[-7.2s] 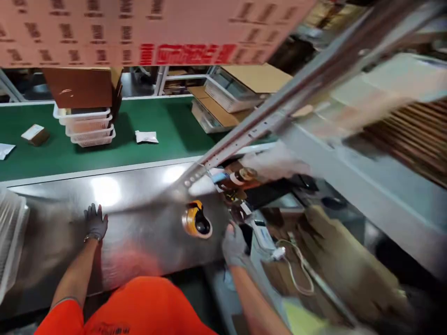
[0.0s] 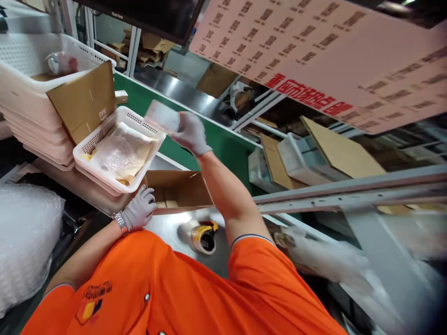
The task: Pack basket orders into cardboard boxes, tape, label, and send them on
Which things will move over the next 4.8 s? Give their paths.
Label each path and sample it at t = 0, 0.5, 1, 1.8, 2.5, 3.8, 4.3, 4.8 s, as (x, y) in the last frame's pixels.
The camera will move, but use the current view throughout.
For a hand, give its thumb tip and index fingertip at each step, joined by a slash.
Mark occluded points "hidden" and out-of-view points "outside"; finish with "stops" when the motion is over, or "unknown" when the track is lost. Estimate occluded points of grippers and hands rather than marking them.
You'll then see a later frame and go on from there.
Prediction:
pale blue product box: (163, 117) (168, 197) (170, 204) stops
clear bubble wrap pouch: (117, 151) (117, 151) (117, 151) (116, 152) (94, 149) (203, 188) (205, 188) (193, 199)
left hand: (152, 213)/(155, 211) (155, 210)/(154, 212) (158, 215)/(157, 213) (114, 161)/(115, 160) (78, 149)/(79, 157) (196, 205)/(195, 209) (194, 207)/(191, 211) (171, 220)/(167, 214)
right hand: (168, 134)/(174, 119) (186, 206)/(175, 196) (147, 176)/(138, 165) (135, 173)/(122, 161) (119, 153)/(119, 150) (185, 188)/(178, 181) unknown

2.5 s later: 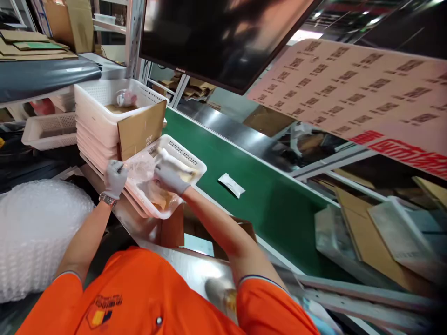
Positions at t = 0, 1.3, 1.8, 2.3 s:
clear bubble wrap pouch: (140, 167) (257, 241) (257, 242) (235, 249)
left hand: (125, 164)/(124, 171) (243, 259)/(240, 263) (238, 260)/(231, 263) (202, 265)/(197, 256)
right hand: (157, 176)/(157, 173) (228, 234)/(219, 222) unknown

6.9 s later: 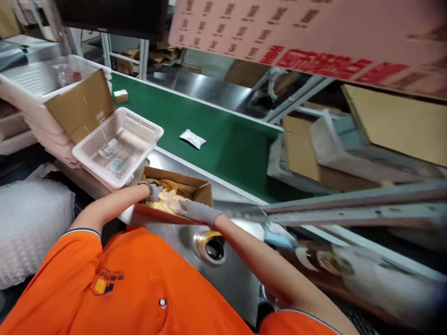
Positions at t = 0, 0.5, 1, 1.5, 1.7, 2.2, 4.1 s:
brown cardboard box: (175, 198) (168, 199) (172, 207) (172, 208) (173, 208) (172, 207) (184, 216)
yellow and white flat packet: (168, 198) (171, 201) (170, 207) (161, 205) (166, 203) (170, 199) hidden
left hand: (161, 203)/(162, 196) (173, 215)/(178, 204) (169, 217)/(172, 211) (161, 217)/(154, 196) (163, 218)/(151, 201) (165, 204)/(159, 188) (171, 216)/(181, 212)

